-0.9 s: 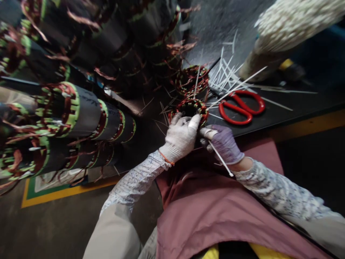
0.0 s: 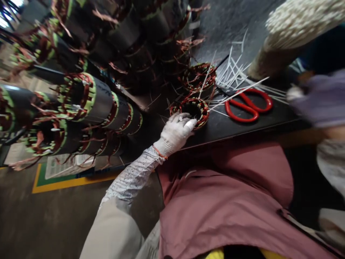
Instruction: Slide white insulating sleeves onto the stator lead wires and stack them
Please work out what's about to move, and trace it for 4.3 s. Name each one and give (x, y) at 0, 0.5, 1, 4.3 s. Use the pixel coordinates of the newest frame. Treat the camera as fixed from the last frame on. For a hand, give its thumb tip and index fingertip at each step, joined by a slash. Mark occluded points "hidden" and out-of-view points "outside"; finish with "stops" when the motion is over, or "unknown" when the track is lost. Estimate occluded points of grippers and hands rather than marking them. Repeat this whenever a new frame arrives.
yellow-handled awl: (249, 126) (227, 160) (221, 160) (264, 93)
left hand: (191, 130)/(196, 120) (193, 130)/(199, 117) (193, 129)/(199, 117) (194, 123)/(195, 112)

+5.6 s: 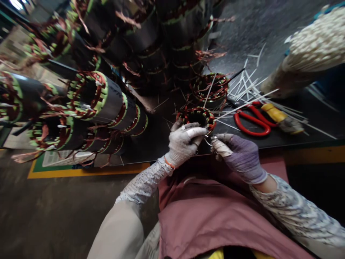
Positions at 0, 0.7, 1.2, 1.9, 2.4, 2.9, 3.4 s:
thin white plastic tie: (208, 142) (208, 148) (206, 139) (207, 141) (207, 142) (209, 140) (211, 149)
left hand: (204, 135)/(205, 133) (199, 139)/(200, 121) (201, 134)/(203, 123) (206, 136)/(210, 134) (206, 136)/(210, 135) (200, 137)/(206, 129) (198, 142)/(200, 127)
right hand: (211, 140)/(209, 138) (217, 173)/(208, 172) (211, 149)/(209, 147) (206, 143)/(206, 146) (206, 140)/(205, 142) (232, 154)/(227, 165) (251, 119)/(249, 117)

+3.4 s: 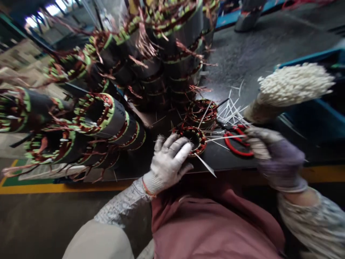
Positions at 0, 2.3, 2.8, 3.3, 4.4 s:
copper-wound stator: (190, 141) (181, 144) (114, 98) (66, 94) (75, 93)
copper-wound stator: (202, 114) (202, 114) (202, 114) (202, 114) (197, 127)
red-handled scissors: (238, 139) hidden hidden (222, 152) (240, 144)
left hand: (194, 157)/(195, 143) (188, 162)/(196, 141) (117, 138)/(86, 60) (85, 117)/(61, 69) (195, 139)/(207, 127)

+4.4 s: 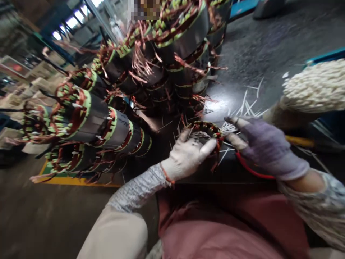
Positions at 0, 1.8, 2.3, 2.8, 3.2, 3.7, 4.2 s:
copper-wound stator: (204, 140) (197, 148) stops
thin white plastic tie: hidden hidden hidden hidden (206, 187) (203, 176) (205, 169)
left hand: (202, 151)/(216, 138) (194, 166)/(194, 160) (208, 165)/(214, 165) (194, 170)/(199, 153) (200, 166)/(203, 151) (202, 162)/(206, 160) (201, 162)/(206, 163)

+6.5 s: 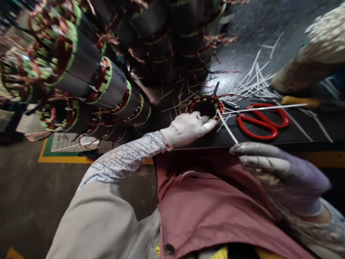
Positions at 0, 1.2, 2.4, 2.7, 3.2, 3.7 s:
copper-wound stator: (206, 111) (205, 110) (204, 109) (204, 108) (204, 107) (199, 108)
thin white plastic tie: (227, 128) (207, 129) (207, 130) (207, 128) (209, 125) hidden
left hand: (199, 124)/(216, 119) (205, 123)/(209, 122) (204, 123)/(210, 123) (204, 124)/(210, 122) (204, 122)/(211, 120) (183, 114)/(195, 116)
right hand: (245, 164)/(240, 159) (209, 135)/(210, 136) (204, 131)/(206, 134) (203, 125)/(204, 128) (221, 133)/(216, 142) (221, 104)/(211, 98)

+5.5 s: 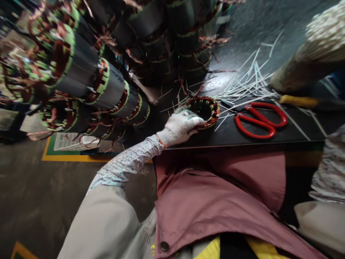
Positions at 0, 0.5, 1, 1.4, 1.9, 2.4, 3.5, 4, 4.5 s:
thin white plastic tie: hidden hidden hidden (214, 141) (206, 136) (205, 133) (207, 131) (214, 130) (217, 131)
left hand: (196, 128)/(203, 122) (197, 129)/(205, 122) (199, 129)/(206, 115) (202, 128)/(208, 116) (201, 127)/(207, 112) (201, 125)/(206, 109) (202, 125)/(207, 125) (202, 125)/(210, 124) (197, 132)/(203, 116)

